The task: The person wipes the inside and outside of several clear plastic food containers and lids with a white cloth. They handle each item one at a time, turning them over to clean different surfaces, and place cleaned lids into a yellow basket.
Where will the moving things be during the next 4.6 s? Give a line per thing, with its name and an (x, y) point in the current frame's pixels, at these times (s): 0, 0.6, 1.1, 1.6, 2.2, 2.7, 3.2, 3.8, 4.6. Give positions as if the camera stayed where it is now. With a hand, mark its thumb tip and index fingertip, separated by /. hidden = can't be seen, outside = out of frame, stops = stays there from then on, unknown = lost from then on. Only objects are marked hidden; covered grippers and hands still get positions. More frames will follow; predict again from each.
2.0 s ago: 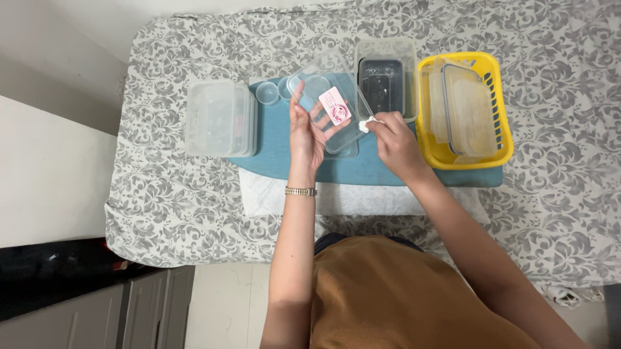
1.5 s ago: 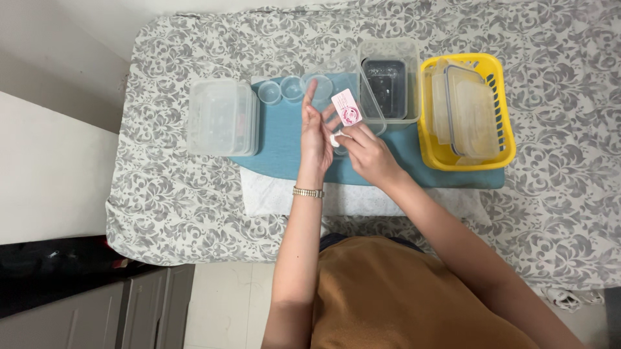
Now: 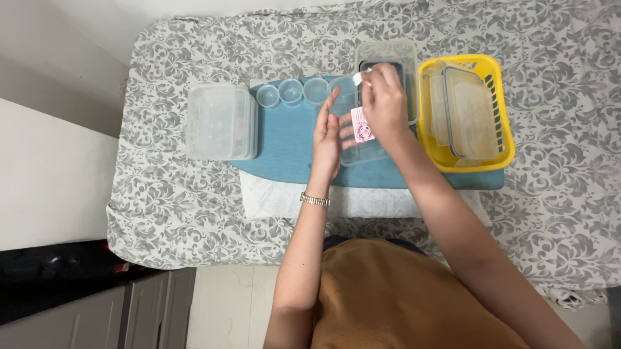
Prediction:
clear plastic lid with pink label: (361, 119) (346, 114) (329, 106) (361, 97) (440, 94) (475, 111) (470, 113) (477, 121) (477, 121)
small crumpled white cloth: (360, 78) (359, 107) (385, 134) (392, 142) (448, 145) (478, 150) (469, 150) (462, 127) (358, 130)
left hand: (332, 111)/(335, 91) (316, 109)/(317, 89) (297, 107)/(297, 89) (332, 112)/(335, 109) (408, 115)/(404, 110) (460, 120)/(454, 108) (460, 123)/(452, 109) (411, 108)/(415, 96) (326, 141)/(313, 132)
right hand: (368, 82)/(365, 76) (371, 111)/(368, 107) (387, 124)/(382, 123) (391, 127)/(385, 130) (457, 125)/(453, 130) (488, 136)/(490, 137) (475, 140)/(478, 133) (470, 113)/(456, 114) (359, 133)/(355, 125)

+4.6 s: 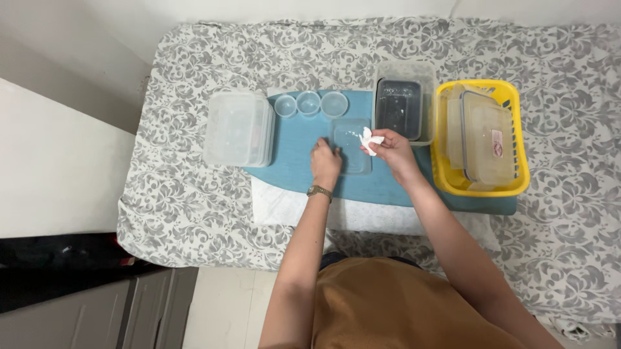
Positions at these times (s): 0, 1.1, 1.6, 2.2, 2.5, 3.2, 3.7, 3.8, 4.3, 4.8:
clear rectangular plastic container: (351, 146) (366, 117) (374, 113) (371, 114) (380, 114) (376, 113) (370, 110) stops
small crumpled white cloth: (370, 141) (369, 98) (363, 87) (364, 100) (367, 87) (357, 124) (365, 109) (360, 105) (348, 114) (356, 88)
left hand: (337, 149)/(325, 139) (340, 123)/(337, 106) (345, 120)/(344, 100) (345, 121)/(342, 101) (352, 124)/(351, 102) (347, 123)/(344, 103) (342, 120)/(338, 101) stops
right hand: (370, 143)/(368, 135) (382, 115)/(375, 98) (373, 114)/(363, 90) (379, 118)/(367, 103) (376, 102)/(366, 85) (366, 139)/(353, 128) (367, 112)/(361, 99) (365, 109)/(358, 95) (355, 120)/(350, 115) (367, 95)/(359, 82)

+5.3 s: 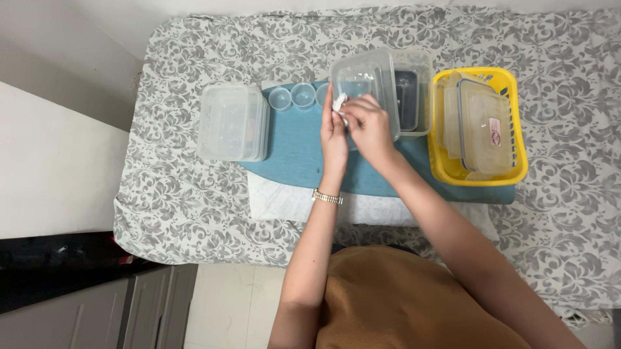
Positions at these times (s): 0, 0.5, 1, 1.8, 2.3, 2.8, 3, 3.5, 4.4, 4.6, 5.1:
clear rectangular plastic container: (365, 98) (362, 99) (363, 95) (355, 95) (355, 96) (354, 102) (350, 101) (359, 98) (361, 95) (362, 94) (375, 87)
small crumpled white cloth: (340, 104) (351, 92) (341, 105) (359, 120) (348, 129) (348, 134) (358, 131) (351, 128) (373, 121) (367, 126) (368, 118)
left hand: (335, 109)/(329, 86) (332, 108)/(326, 87) (331, 104)/(328, 82) (324, 101)/(323, 85) (327, 104)/(334, 88) (330, 110)/(333, 95) (326, 108)/(332, 96) (334, 107)/(335, 92) (334, 97)/(338, 87) (333, 98)/(331, 87) (343, 110)/(329, 93)
right hand: (347, 113)/(344, 107) (360, 94)/(354, 87) (345, 113)/(340, 107) (362, 112)/(360, 108) (360, 136)/(349, 130) (364, 147)/(350, 140) (370, 142)/(360, 137) (364, 141)/(350, 133) (381, 125)/(376, 119) (369, 132)/(370, 125) (371, 121)/(376, 118)

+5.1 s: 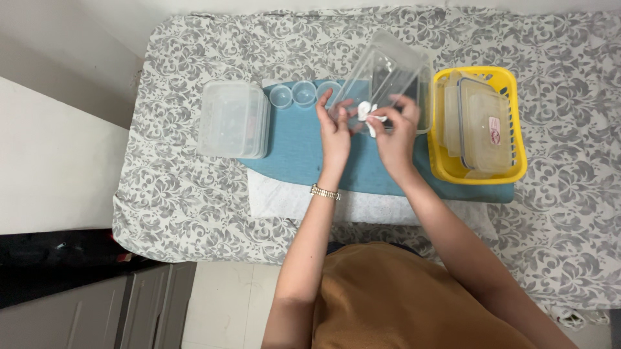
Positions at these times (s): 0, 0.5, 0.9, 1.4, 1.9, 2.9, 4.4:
clear rectangular plastic container: (376, 85) (378, 89) (381, 89) (381, 89) (373, 90) (371, 99) (369, 104)
small crumpled white cloth: (369, 115) (377, 106) (356, 124) (355, 94) (345, 114) (383, 101) (365, 96)
left hand: (344, 108)/(330, 90) (330, 102)/(339, 93) (334, 102)/(341, 92) (335, 103)/(343, 90) (329, 107)/(337, 93) (324, 106)/(337, 94) (328, 113)/(339, 102)
right hand: (372, 119)/(376, 115) (388, 112)/(379, 102) (368, 133)/(355, 122) (368, 100)/(358, 87) (362, 137)/(344, 122) (401, 115)/(385, 102) (374, 116)/(363, 98)

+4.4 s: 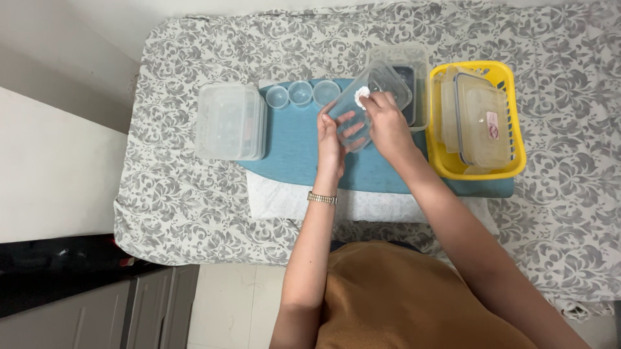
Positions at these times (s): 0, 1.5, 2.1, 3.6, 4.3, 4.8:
clear rectangular plastic container: (366, 104) (366, 98) (370, 96) (361, 109) (350, 98) (352, 92)
small crumpled white cloth: (362, 96) (368, 95) (347, 94) (358, 125) (350, 117) (362, 111)
left hand: (324, 114)/(336, 102) (318, 110)/(331, 97) (324, 110)/(336, 97) (319, 104)/(326, 92) (326, 110)/(332, 102) (316, 104)/(331, 97)
right hand: (371, 116)/(359, 98) (369, 114)/(360, 95) (361, 118)/(347, 98) (373, 138)/(357, 129) (360, 127)/(351, 119) (373, 125)/(359, 114)

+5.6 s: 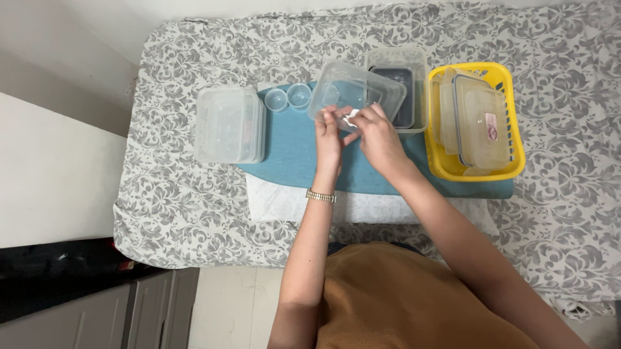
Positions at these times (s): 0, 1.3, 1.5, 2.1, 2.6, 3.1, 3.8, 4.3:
clear rectangular plastic container: (356, 99) (349, 95) (348, 94) (351, 96) (348, 101) (351, 89) (352, 85) (355, 84)
small crumpled white cloth: (351, 117) (366, 100) (367, 107) (337, 116) (370, 108) (367, 111) (368, 110) (348, 127)
left hand: (326, 112)/(336, 107) (317, 108)/(326, 105) (317, 108)/(327, 104) (321, 110)/(330, 106) (322, 109)/(325, 107) (328, 105)/(330, 99) (334, 114)/(334, 101) (340, 116)/(338, 102)
right hand: (367, 133)/(350, 120) (384, 113)/(370, 105) (378, 120)/(368, 112) (349, 126)/(336, 116) (377, 121)/(369, 110) (384, 130)/(367, 115) (380, 129)/(364, 115) (356, 128)/(347, 121)

